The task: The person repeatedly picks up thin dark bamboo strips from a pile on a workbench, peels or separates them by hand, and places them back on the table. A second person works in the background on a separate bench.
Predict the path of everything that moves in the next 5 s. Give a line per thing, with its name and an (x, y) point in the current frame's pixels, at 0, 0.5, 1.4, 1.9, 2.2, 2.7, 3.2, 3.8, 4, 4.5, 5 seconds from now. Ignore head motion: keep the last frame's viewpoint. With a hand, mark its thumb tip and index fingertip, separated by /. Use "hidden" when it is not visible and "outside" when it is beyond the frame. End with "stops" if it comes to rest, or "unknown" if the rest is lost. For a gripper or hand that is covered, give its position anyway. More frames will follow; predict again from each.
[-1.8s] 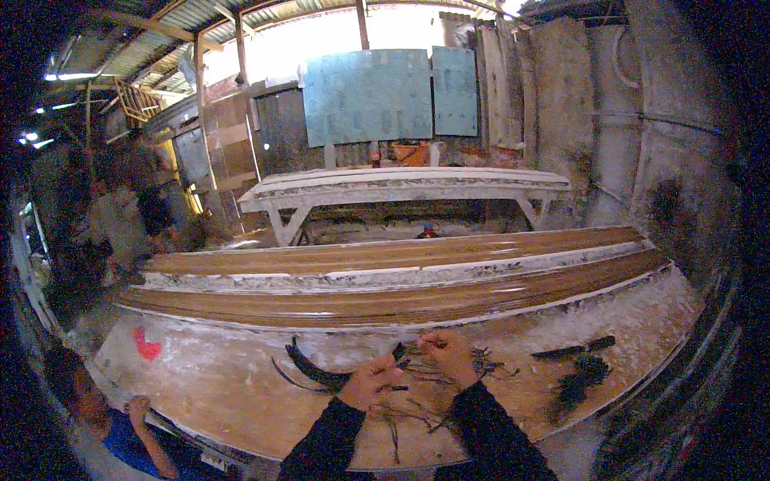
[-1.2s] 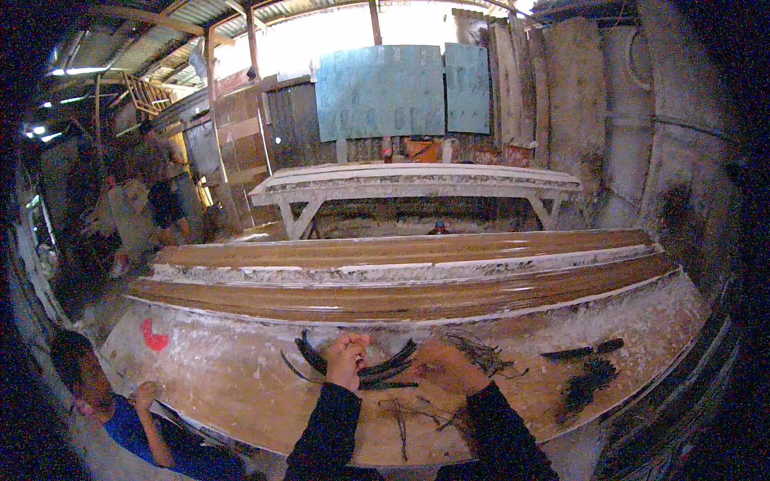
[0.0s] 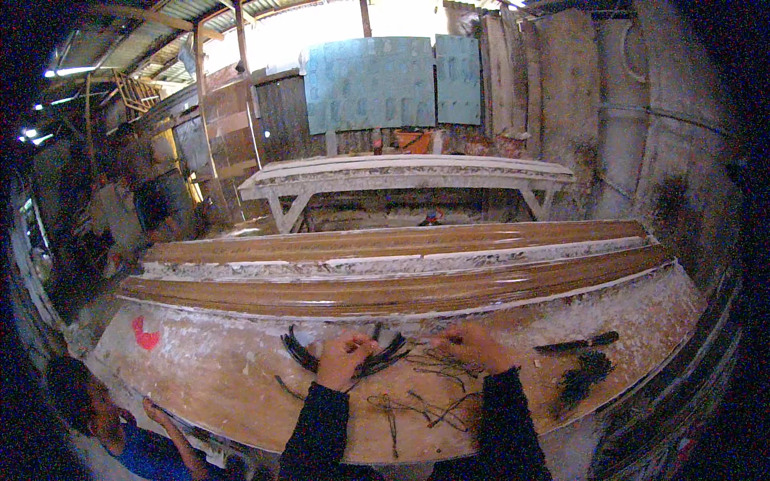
long flat dark bamboo strip: (371, 345) (374, 345) (400, 342) (397, 342) (396, 342) (396, 342) (393, 344) (392, 343) stops
left hand: (376, 347)/(370, 345) (374, 336)/(370, 336) (403, 365)/(393, 361) (401, 362)/(389, 357) (403, 364)/(395, 356) (399, 356)/(396, 354) (392, 349)/(388, 355) (386, 346)/(384, 347) (386, 345)/(382, 346) (392, 354)/(383, 345) (390, 357)/(387, 344)
right hand: (438, 346)/(438, 343) (379, 375)/(384, 372) (414, 336)/(418, 338) (397, 351)/(403, 348) (396, 353)/(403, 348) (400, 350)/(404, 349) (397, 355)/(398, 354) (402, 355)/(404, 351) (401, 358)/(403, 346) (399, 358)/(398, 351) (402, 356)/(408, 351)

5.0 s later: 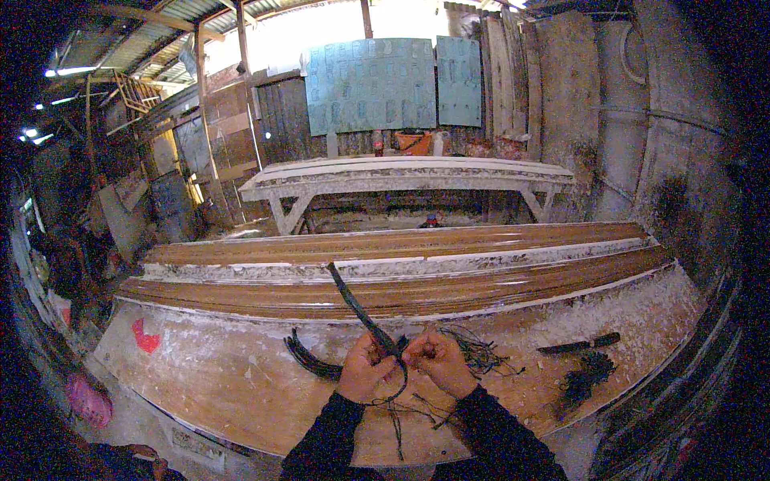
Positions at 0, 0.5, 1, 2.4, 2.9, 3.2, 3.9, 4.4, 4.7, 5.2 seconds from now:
long flat dark bamboo strip: (390, 346) (394, 344) (394, 343) (396, 343) (399, 344) (398, 345) (396, 346) (419, 353) (402, 363) (406, 371)
left hand: (394, 360)/(391, 346) (389, 352)/(387, 334) (396, 363)/(389, 331) (394, 350)/(381, 323) (401, 357)/(386, 324) (400, 355)/(385, 324) (400, 355)/(384, 324) (413, 372)/(394, 324) (400, 359)/(383, 325) (395, 350)/(392, 357)
right hand: (405, 358)/(412, 354) (410, 350)/(420, 348) (409, 354)/(417, 348) (402, 361)/(412, 332) (407, 354)/(420, 326) (399, 369)/(408, 334) (402, 365)/(405, 336) (418, 344)/(430, 318) (403, 364)/(408, 338) (405, 355)/(410, 357)

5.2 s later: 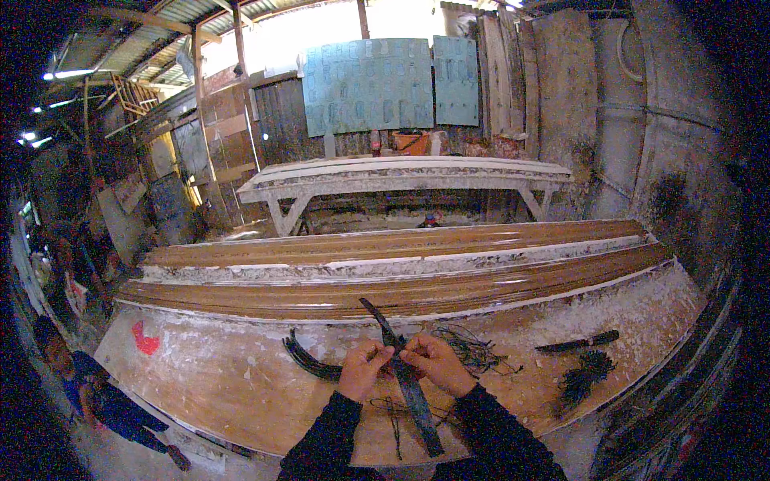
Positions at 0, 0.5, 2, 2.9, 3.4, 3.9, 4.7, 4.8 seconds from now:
long flat dark bamboo strip: (404, 370) (407, 371) (408, 377) (398, 366) (405, 368) (403, 367) (399, 355) (399, 352)

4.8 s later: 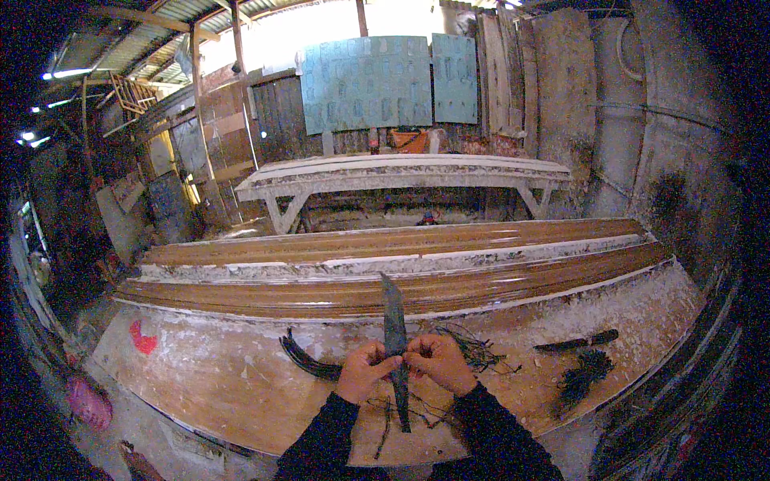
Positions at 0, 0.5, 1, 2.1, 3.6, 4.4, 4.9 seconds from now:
long flat dark bamboo strip: (397, 351) (397, 352) (397, 357) (279, 332) (400, 351) (398, 360) (346, 352)
thin dark bamboo sliver: hidden hidden hidden (421, 396) (428, 415) stops
left hand: (400, 361)/(391, 363) (399, 359)/(392, 362) (399, 355)/(400, 358) (271, 325)/(282, 325) (399, 360)/(393, 359) (399, 359)/(397, 356) (324, 335)/(328, 329)
right hand: (407, 355)/(408, 358) (407, 360)/(413, 362) (407, 358)/(412, 360) (425, 401)/(429, 399) (406, 361)/(413, 360) (406, 360)/(411, 361) (410, 367)/(416, 368)

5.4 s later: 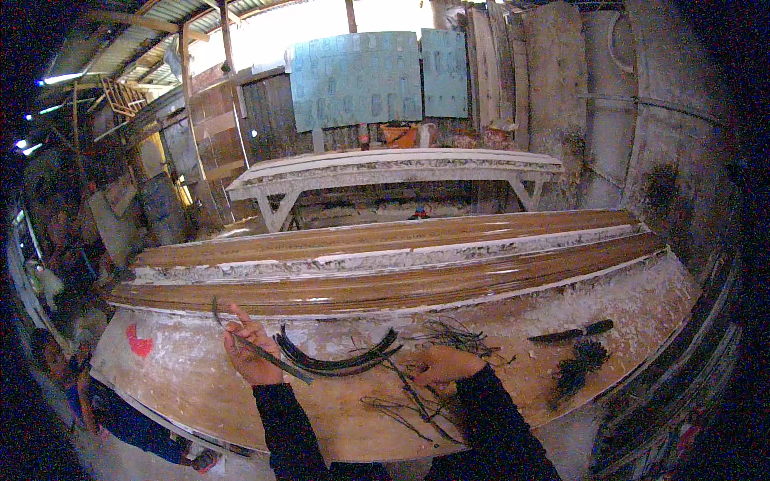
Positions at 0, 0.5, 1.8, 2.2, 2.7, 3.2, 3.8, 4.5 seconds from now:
long flat dark bamboo strip: (255, 348) (365, 362) (395, 361) (330, 345) (251, 347) (351, 346) (404, 335) (394, 314)
left hand: (226, 333)/(230, 327) (363, 340)/(360, 338) (392, 357)/(388, 353) (308, 327)/(318, 324) (229, 333)/(232, 315) (342, 343)/(341, 342) (372, 359)/(374, 356) (337, 331)/(339, 327)
right hand: (415, 384)/(414, 380) (401, 349)/(397, 350) (399, 357)/(406, 358) (410, 370)/(412, 370) (416, 387)/(412, 384) (411, 357)/(407, 353) (441, 307)/(428, 309) (464, 300)/(460, 298)

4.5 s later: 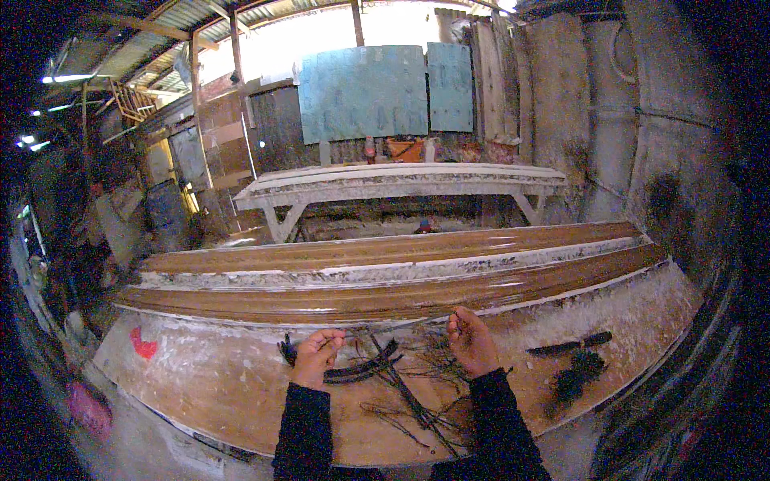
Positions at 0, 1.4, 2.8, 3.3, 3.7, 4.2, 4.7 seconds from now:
long flat dark bamboo strip: (395, 325) (398, 299) (407, 304) (399, 307) (377, 305) stops
left hand: (340, 340)/(341, 336) (399, 335)/(399, 333) (404, 340)/(403, 337) (404, 341)/(403, 338) (393, 334)/(395, 333) stops
right hand: (463, 312)/(459, 310) (416, 338)/(414, 337) (408, 344)/(411, 344) (407, 346)/(408, 344) (406, 348)/(405, 340) (404, 352)/(403, 344) (410, 338)/(412, 334)

